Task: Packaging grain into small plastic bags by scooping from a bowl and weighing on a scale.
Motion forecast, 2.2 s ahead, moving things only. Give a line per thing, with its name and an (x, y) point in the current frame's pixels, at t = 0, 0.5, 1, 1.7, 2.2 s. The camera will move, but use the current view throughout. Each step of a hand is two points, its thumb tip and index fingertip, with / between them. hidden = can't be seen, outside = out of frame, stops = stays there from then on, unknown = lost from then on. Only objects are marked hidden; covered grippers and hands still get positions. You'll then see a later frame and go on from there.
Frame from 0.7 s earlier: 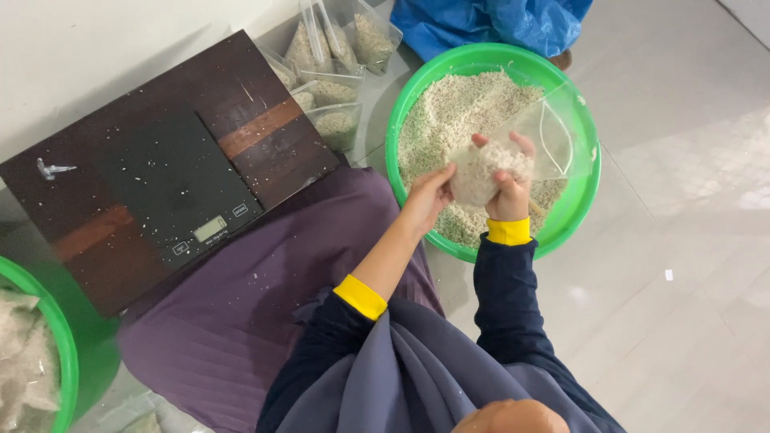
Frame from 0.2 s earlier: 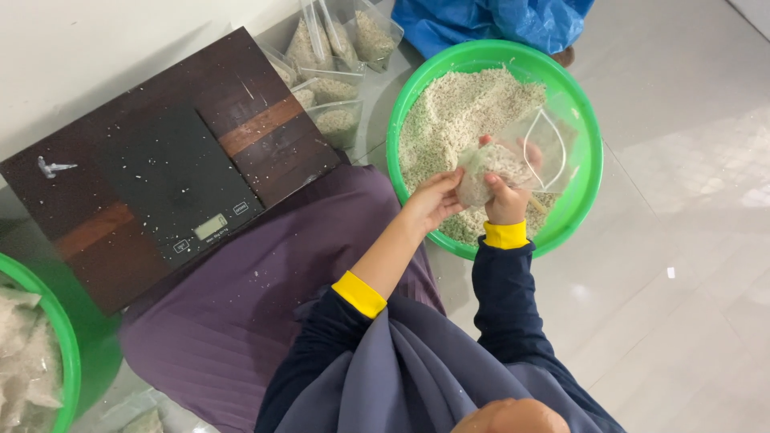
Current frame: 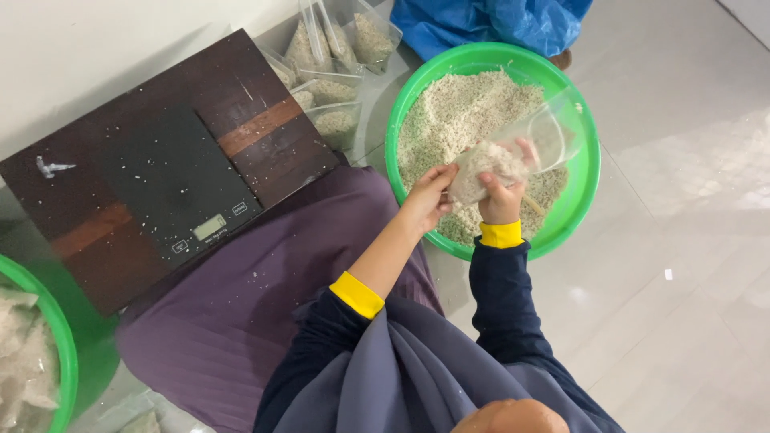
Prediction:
clear plastic zip bag of grain: (505, 156) (506, 159) (491, 155) (460, 176) (448, 167)
left hand: (457, 165)/(455, 170) (477, 219)/(470, 157) (477, 197)/(463, 159) (463, 202)/(453, 154) (459, 196)/(449, 145)
right hand: (476, 172)/(521, 140) (493, 172)/(509, 138) (485, 185)/(502, 133) (443, 216)/(468, 137) (498, 179)/(501, 156)

